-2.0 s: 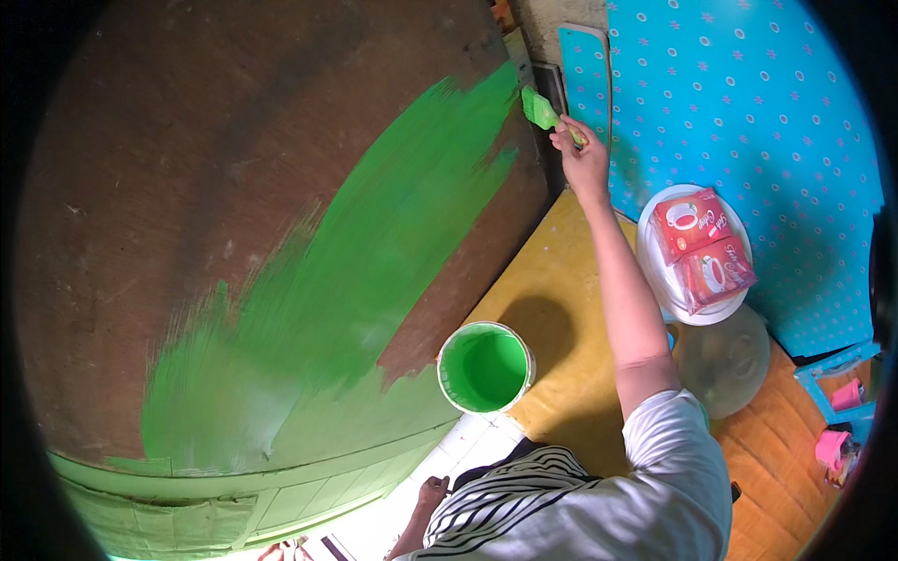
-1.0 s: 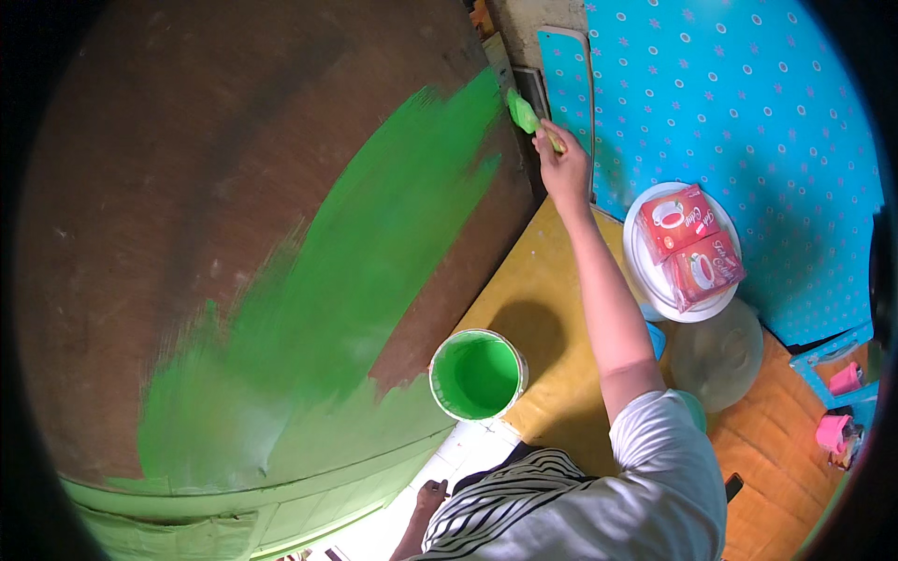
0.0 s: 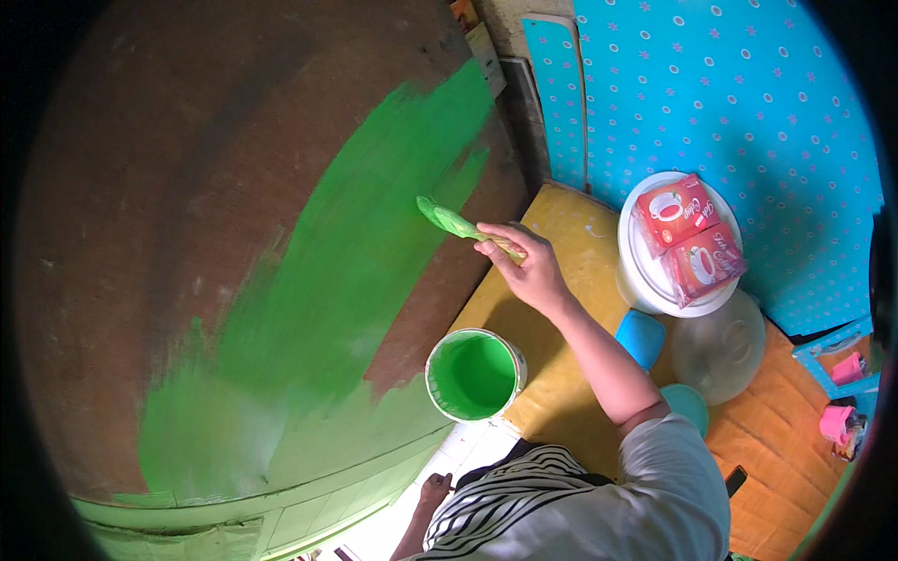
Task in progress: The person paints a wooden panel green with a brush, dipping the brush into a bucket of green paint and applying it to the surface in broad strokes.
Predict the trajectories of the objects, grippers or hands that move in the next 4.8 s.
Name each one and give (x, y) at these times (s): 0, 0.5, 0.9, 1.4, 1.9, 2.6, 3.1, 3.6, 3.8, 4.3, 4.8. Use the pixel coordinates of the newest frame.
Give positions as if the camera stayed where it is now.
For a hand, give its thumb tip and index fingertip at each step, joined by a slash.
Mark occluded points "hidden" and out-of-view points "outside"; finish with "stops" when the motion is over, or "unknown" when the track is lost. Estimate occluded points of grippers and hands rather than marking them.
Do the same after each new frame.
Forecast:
green-coated paintbrush: (462, 227) (525, 122) (473, 197) (494, 164) (481, 190) (396, 341) (519, 132) (376, 346) (385, 334) (468, 235) (365, 388)
white bucket of green paint: (474, 374) (474, 374) (474, 374) (474, 374) (474, 374) (474, 374) (474, 374) (474, 374) (473, 376) (471, 392) (434, 467)
left hand: (452, 473)/(445, 483) (450, 475)/(443, 483) (453, 476)/(446, 484) (452, 472)/(445, 481) (449, 470)/(443, 478) (453, 473)/(446, 481) (450, 463)/(450, 470) (444, 409)/(450, 416) (451, 402)/(455, 410) (448, 420)/(451, 419) (420, 490)/(423, 491)
right hand: (488, 244)/(482, 225) (536, 133)/(536, 124) (489, 213)/(489, 199) (502, 182)/(506, 168) (505, 204)/(501, 187) (426, 356)/(417, 334) (533, 145)/(533, 133) (407, 367)/(395, 343) (419, 348)/(411, 328) (480, 252)/(481, 233) (395, 398)/(388, 381)

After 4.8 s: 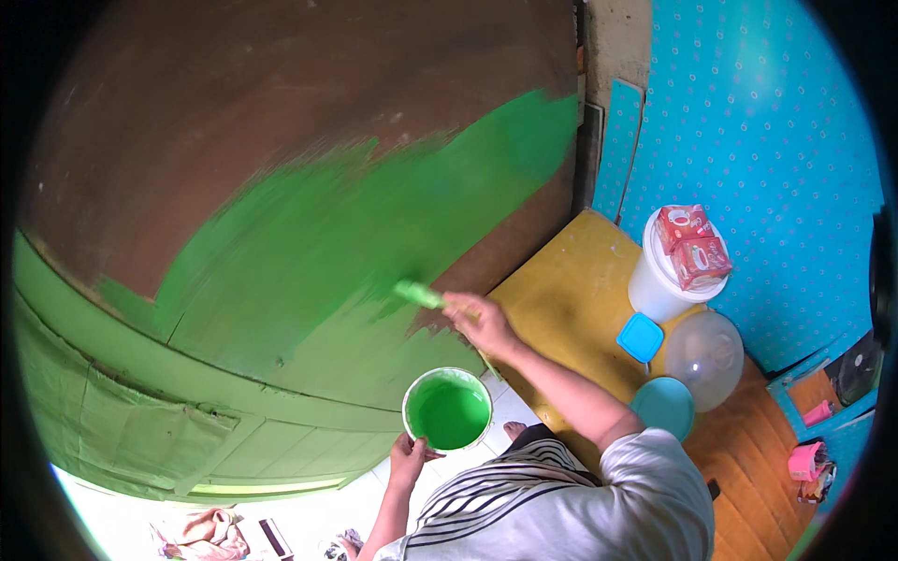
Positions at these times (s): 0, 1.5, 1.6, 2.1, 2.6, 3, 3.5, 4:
green-coated paintbrush: (428, 297) (447, 368) (443, 369) (412, 380) (415, 371) (441, 364) (448, 357) (433, 382)
white bucket of green paint: (448, 410) (436, 385) (428, 389) (401, 396) stops
left hand: (422, 435)/(423, 439) (426, 412)/(424, 425) (423, 413)/(420, 427) (399, 418)/(396, 433) (396, 421)/(393, 437) stops
right hand: (453, 312)/(450, 297) (443, 369)/(448, 361) (439, 370)/(445, 363) (414, 382)/(414, 373) (420, 366)/(418, 360) (469, 339)/(462, 347) (484, 341)/(471, 348) (473, 393)/(460, 373)

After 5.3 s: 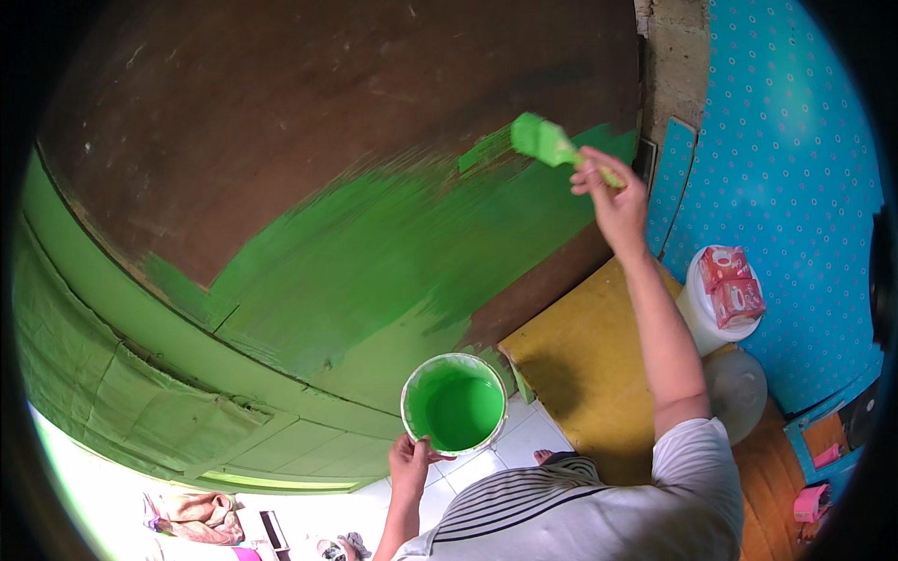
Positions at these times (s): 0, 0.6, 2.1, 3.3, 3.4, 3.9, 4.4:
green-coated paintbrush: (561, 149) (452, 229) (509, 188) (590, 159) (617, 150) (445, 271) (559, 197)
white bucket of green paint: (453, 404) (460, 411) (480, 414) stops
left hand: (424, 435)/(428, 440) (432, 441)/(435, 446) (454, 442)/(457, 446) stops
right hand: (587, 166)/(583, 152) (467, 262)/(469, 230) (537, 206)/(533, 189) (605, 176)/(604, 168) (626, 163)/(626, 157) (460, 306)/(461, 272) (579, 216)/(578, 204)

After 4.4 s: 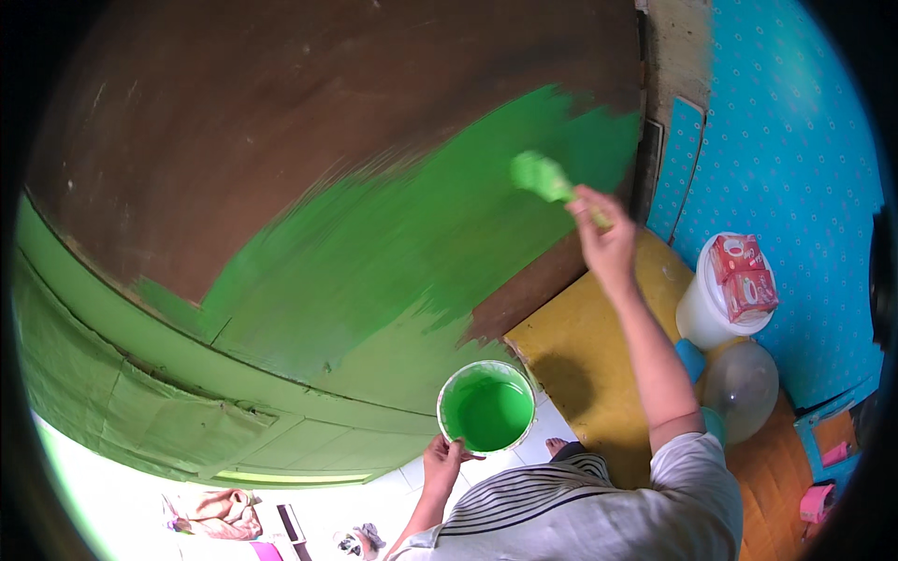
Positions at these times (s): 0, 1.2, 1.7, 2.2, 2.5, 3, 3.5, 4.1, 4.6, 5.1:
green-coated paintbrush: (556, 187) (566, 141) (351, 308) (608, 122) (647, 105) (574, 146) (632, 111) (640, 119) (619, 131) (628, 123)
white bucket of green paint: (485, 407) (482, 409) (478, 410) (492, 402) (526, 385) (563, 364) stops
left hand: (460, 437)/(463, 437) (456, 440)/(457, 440) (453, 440)/(456, 440) (466, 432)/(469, 433) (496, 412)/(498, 412) (535, 386)/(536, 389) (539, 386)/(540, 388) (536, 387)/(538, 389) (534, 386)/(534, 388) (516, 381)/(525, 402)
right hand: (577, 207)/(577, 194) (580, 164)/(579, 150) (384, 334)/(377, 302) (629, 134)/(624, 127) (656, 116)/(655, 110) (600, 162)/(594, 148) (640, 123)/(640, 115) (655, 133)/(652, 125) (637, 142)/(636, 133) (636, 135)/(635, 127)

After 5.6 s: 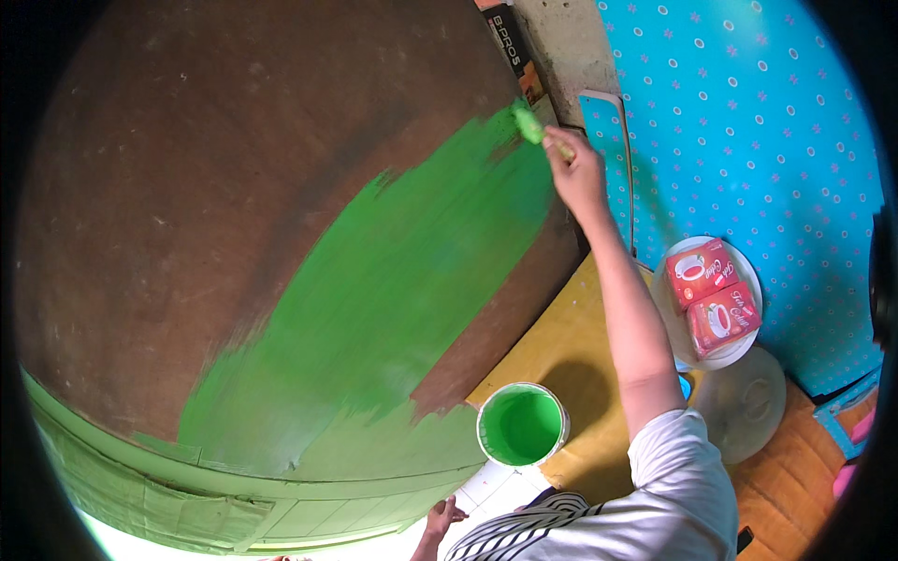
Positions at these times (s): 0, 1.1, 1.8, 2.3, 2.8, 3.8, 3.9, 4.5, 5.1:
green-coated paintbrush: (537, 132) (546, 142) (555, 151) (540, 154) (501, 211) (501, 214) (508, 203) (406, 325) (537, 149)
white bucket of green paint: (522, 425) (522, 425) (522, 425) (522, 425) (522, 425) (522, 425) (522, 425) (521, 427) (496, 452)
left hand: (452, 495)/(458, 508) (466, 513)/(461, 522) (472, 514)/(466, 523) (469, 521)/(461, 526) (471, 515)/(465, 523) (469, 484)/(473, 492) (468, 478)/(474, 487) (492, 445)/(488, 451) (471, 478)/(471, 477)
right hand: (547, 145)/(549, 134) (558, 155)/(556, 145) (562, 165)/(565, 154) (552, 171)/(555, 157) (523, 223)/(520, 207) (523, 229)/(521, 211) (531, 215)/(530, 199) (433, 349)/(421, 319) (553, 162)/(553, 151)

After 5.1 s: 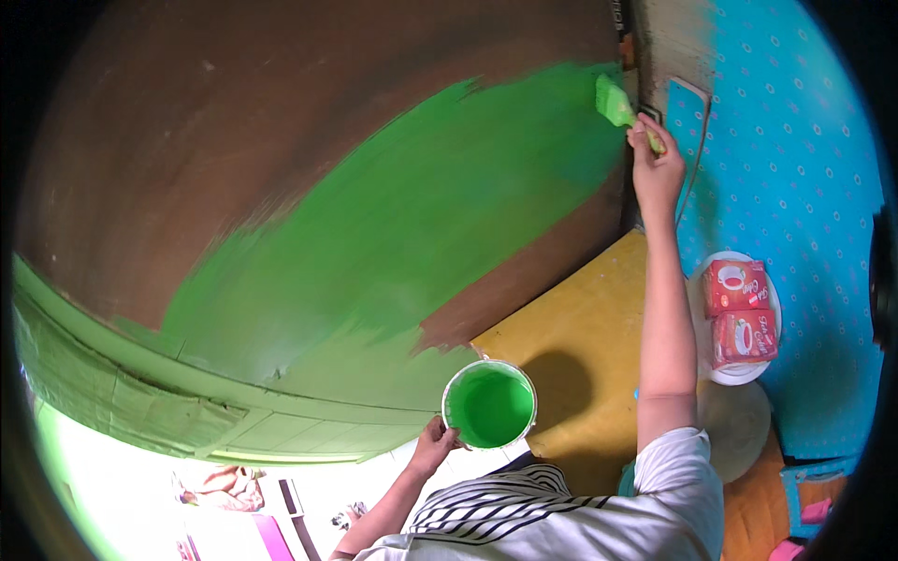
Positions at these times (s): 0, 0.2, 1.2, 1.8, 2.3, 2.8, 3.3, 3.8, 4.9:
green-coated paintbrush: (624, 112) (505, 167) (383, 446) (378, 471) (379, 481) (368, 475) (388, 441) (327, 370) (226, 310)
white bucket of green paint: (490, 404) (470, 413) (395, 453) (397, 477) (400, 485) (388, 476) (376, 460) (370, 455) (386, 459)
left hand: (458, 424)/(456, 424) (441, 437)/(440, 436) (377, 481)/(378, 482) (378, 503)/(375, 509) (385, 510)/(381, 516) (375, 504)/(373, 511) (363, 492)/(361, 496) (357, 485)/(358, 487) (371, 486)/(370, 489)
right hand: (637, 129)/(638, 121) (515, 197)/(522, 170) (383, 451)/(391, 441) (383, 480)/(385, 471) (387, 489)/(380, 480) (376, 474)/(376, 464) (417, 438)/(413, 445) (365, 384)/(355, 371) (243, 331)/(236, 308)

